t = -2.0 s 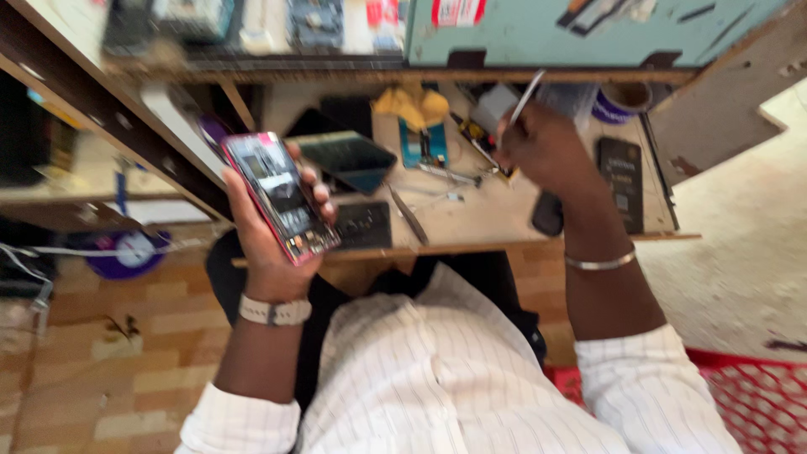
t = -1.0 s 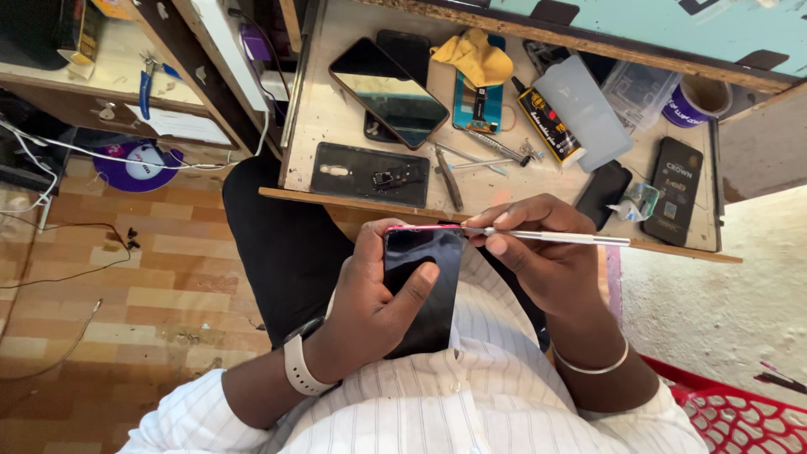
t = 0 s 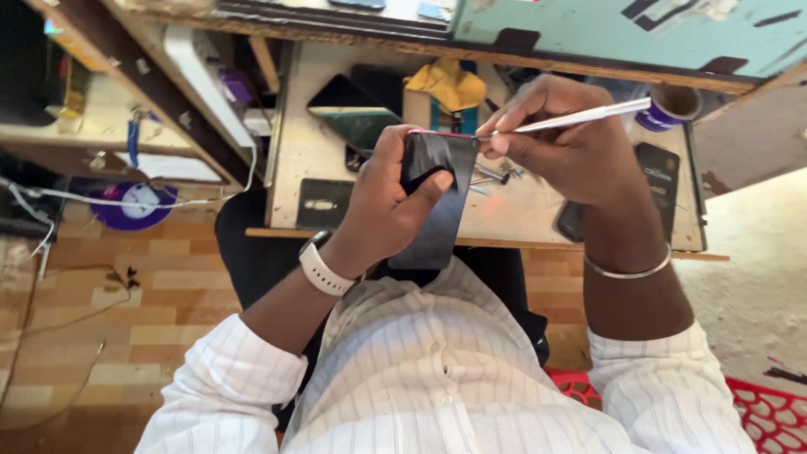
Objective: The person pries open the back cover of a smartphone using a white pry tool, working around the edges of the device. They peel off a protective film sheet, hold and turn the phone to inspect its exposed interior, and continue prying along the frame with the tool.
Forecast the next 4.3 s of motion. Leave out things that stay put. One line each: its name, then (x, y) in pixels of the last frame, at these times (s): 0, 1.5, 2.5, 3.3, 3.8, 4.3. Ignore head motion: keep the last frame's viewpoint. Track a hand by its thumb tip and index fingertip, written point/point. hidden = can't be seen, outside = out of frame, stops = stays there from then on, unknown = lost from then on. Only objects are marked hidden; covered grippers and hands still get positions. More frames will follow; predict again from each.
red smartphone frame: (435, 192) (531, 188) (542, 181) stops
phone screen panel with silver backing: (432, 202) (526, 198) (536, 191) (539, 194) (535, 185) (533, 186)
white-silver pry tool: (567, 119) (660, 147) (640, 193) (645, 157) (646, 181) (647, 180)
left hand: (447, 176)/(432, 142) (543, 192)/(535, 154) (558, 193)/(548, 169) (563, 191)/(553, 173) (568, 190)/(557, 173) (565, 188)/(554, 167)
right hand: (497, 144)/(507, 128) (591, 171)/(595, 162) (579, 186)/(594, 178) (591, 178)/(594, 167) (581, 188)/(592, 177) (580, 185)/(592, 177)

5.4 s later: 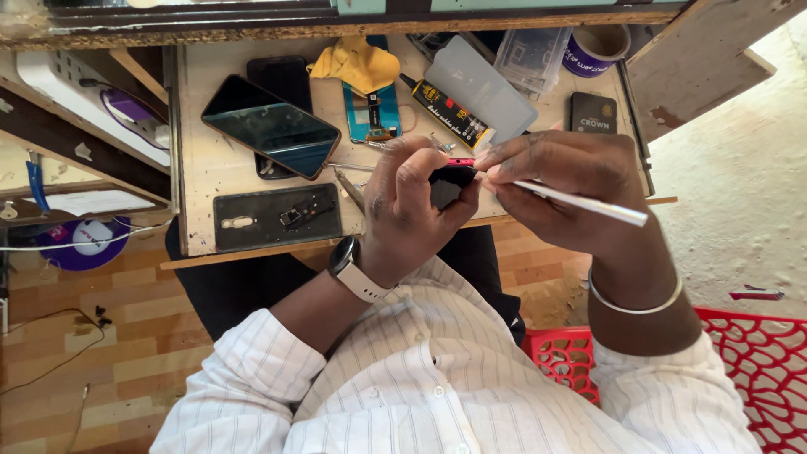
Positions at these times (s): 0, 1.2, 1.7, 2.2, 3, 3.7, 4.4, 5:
red smartphone frame: (451, 175) (464, 182) (467, 176) (453, 171) (459, 192) (459, 195) (453, 190) (443, 189)
phone screen panel with silver backing: (449, 187) (461, 190) (462, 188) (447, 187) (455, 204) (454, 206) (447, 201) (440, 201)
white-silver pry tool: (567, 198) (555, 108) (565, 143) (746, 90) (582, 234) (560, 203) (502, 211) (496, 201)
left hand: (476, 182)/(441, 156) (480, 183)/(465, 170) (474, 182)/(461, 159) (461, 225)/(454, 147) (474, 246)/(453, 184) (478, 251)/(450, 187) (481, 194)/(439, 177) (477, 199)/(433, 152)
right hand: (491, 184)/(501, 176) (495, 176)/(501, 157) (497, 176)/(509, 160) (679, 99)/(683, 83) (505, 213)/(526, 202) (486, 210)/(503, 196) (456, 222)/(465, 213) (449, 220)/(460, 215)

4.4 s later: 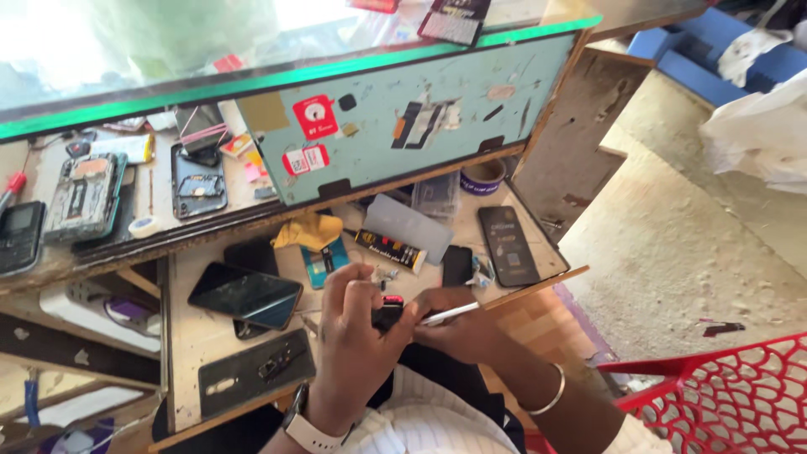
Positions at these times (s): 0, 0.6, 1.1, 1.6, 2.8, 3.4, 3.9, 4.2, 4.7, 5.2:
red smartphone frame: (388, 309) (379, 310) (375, 311) (391, 302) (405, 301) (422, 297) (395, 287) (402, 281) (382, 267) (431, 245)
phone screen panel with silver backing: (386, 319) (381, 322) (375, 323) (380, 320) (386, 319) (399, 319) (377, 310) (374, 308) (352, 279) (325, 292)
white-silver pry tool: (448, 314) (443, 307) (439, 305) (512, 307) (453, 276) (460, 262) (438, 239) hidden hidden hidden
left hand: (411, 306)/(374, 302) (411, 311)/(361, 286) (404, 324)/(335, 278) (409, 325)/(341, 274) (418, 336)/(364, 269) (426, 331)/(384, 281) (409, 323)/(354, 272) (407, 321)/(352, 268) (389, 304)/(336, 245) (355, 310)/(292, 258)
right hand: (413, 334)/(418, 325) (409, 334)/(417, 326) (409, 332)/(412, 325) (467, 316)/(480, 303) (420, 298)/(419, 286) (430, 287)/(433, 272) (437, 258)/(448, 262) (415, 264)/(419, 248) (405, 326)/(373, 276) (420, 292)/(395, 237)

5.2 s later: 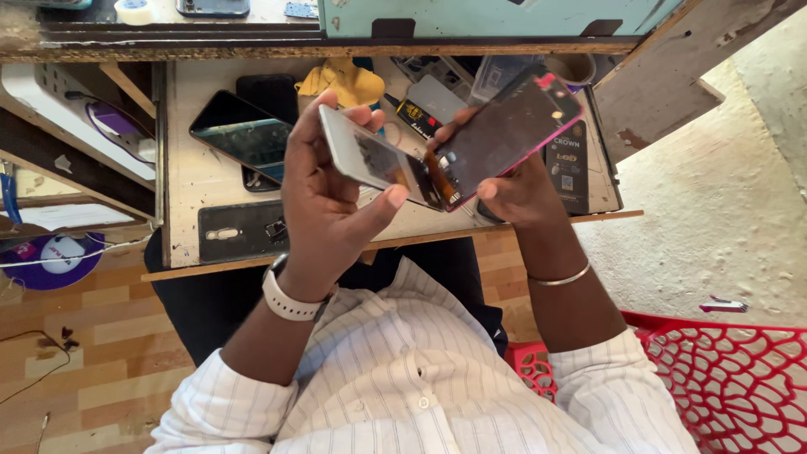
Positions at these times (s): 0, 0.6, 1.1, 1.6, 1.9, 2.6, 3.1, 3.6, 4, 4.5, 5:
red smartphone frame: (507, 136) (526, 188) (487, 230) (513, 205) (566, 176) (514, 160) (493, 165) (496, 186) (507, 182) (498, 183) (453, 175)
phone screen panel with silver backing: (376, 158) (363, 144) (345, 143) (356, 141) (279, 136) (213, 127) (232, 108) stops
left hand: (399, 191)/(334, 104) (413, 219)/(382, 150) (386, 186)/(365, 156) (373, 175)/(363, 149) (286, 169)/(280, 147) (191, 134)/(216, 128) (417, 258)/(412, 236) (446, 271)/(450, 260) (434, 260)/(435, 254) (214, 91)/(214, 98) (256, 91)/(239, 89)
right hand: (480, 190)/(460, 116) (456, 226)/(495, 143) (422, 252)/(477, 169) (461, 242)/(497, 152) (545, 225)/(535, 139) (575, 168)/(472, 146) (552, 178)/(450, 153) (556, 203)/(458, 172) (560, 197)/(467, 167) (555, 191)/(455, 175) (508, 176)/(413, 172)

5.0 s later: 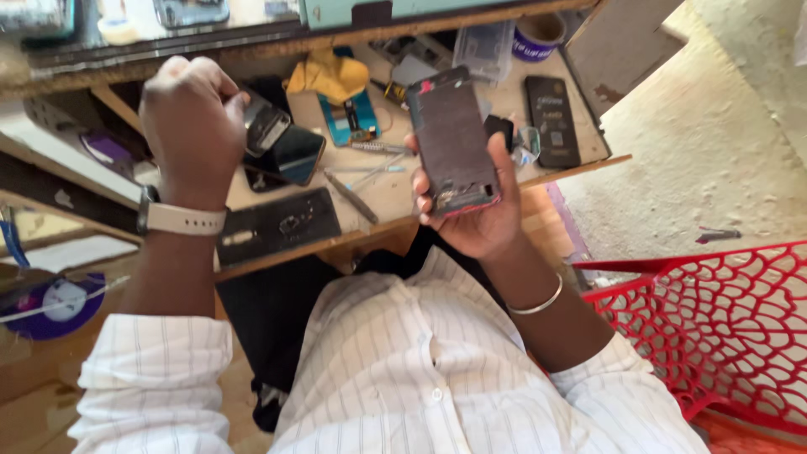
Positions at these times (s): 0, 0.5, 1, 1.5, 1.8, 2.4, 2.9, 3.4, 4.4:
red smartphone frame: (453, 143) (421, 103) (406, 125) (397, 144) (384, 155) (312, 137) (337, 132) (254, 142) (311, 193)
left hand: (248, 93)/(232, 93) (343, 109)/(295, 124) (343, 145)/(318, 152) (392, 163)/(395, 152) (372, 163)/(378, 167) (320, 160)/(315, 160) (343, 164)/(329, 161) (255, 160)/(260, 163) (293, 193)/(294, 202)
right hand: (505, 133)/(414, 146) (472, 87)/(380, 103) (450, 110)/(377, 125) (442, 118)/(381, 137) (447, 119)/(372, 152) (385, 184)/(392, 183) (381, 173)/(383, 178) (393, 168)/(392, 171) (270, 136)/(263, 113)

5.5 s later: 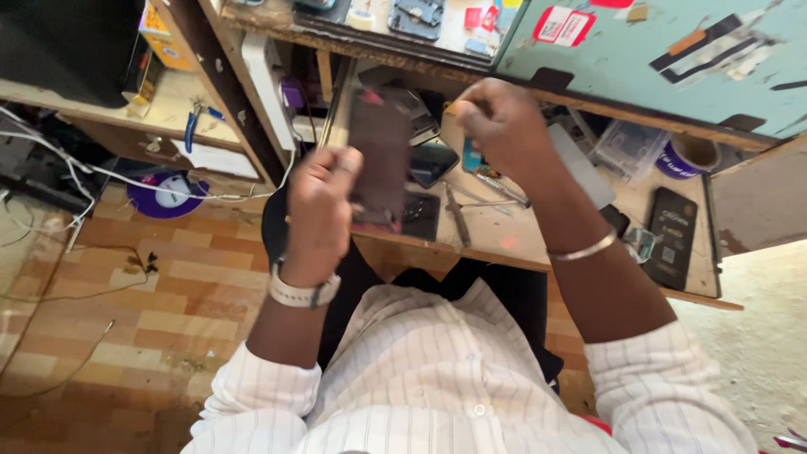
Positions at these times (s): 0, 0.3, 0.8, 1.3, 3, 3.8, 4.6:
red smartphone frame: (380, 158) (290, 129) (299, 136) (354, 145) (488, 217) (491, 209) (483, 202)
left hand: (353, 151)/(360, 163) (262, 133)/(272, 137) (270, 135)/(281, 145) (330, 147)/(340, 151) outside outside outside
right hand: (455, 101)/(457, 99) (412, 96)/(402, 88) (494, 122)/(491, 117) (549, 204)/(556, 198) (506, 224)/(498, 217) (507, 216)/(496, 209) (494, 209)/(493, 200)

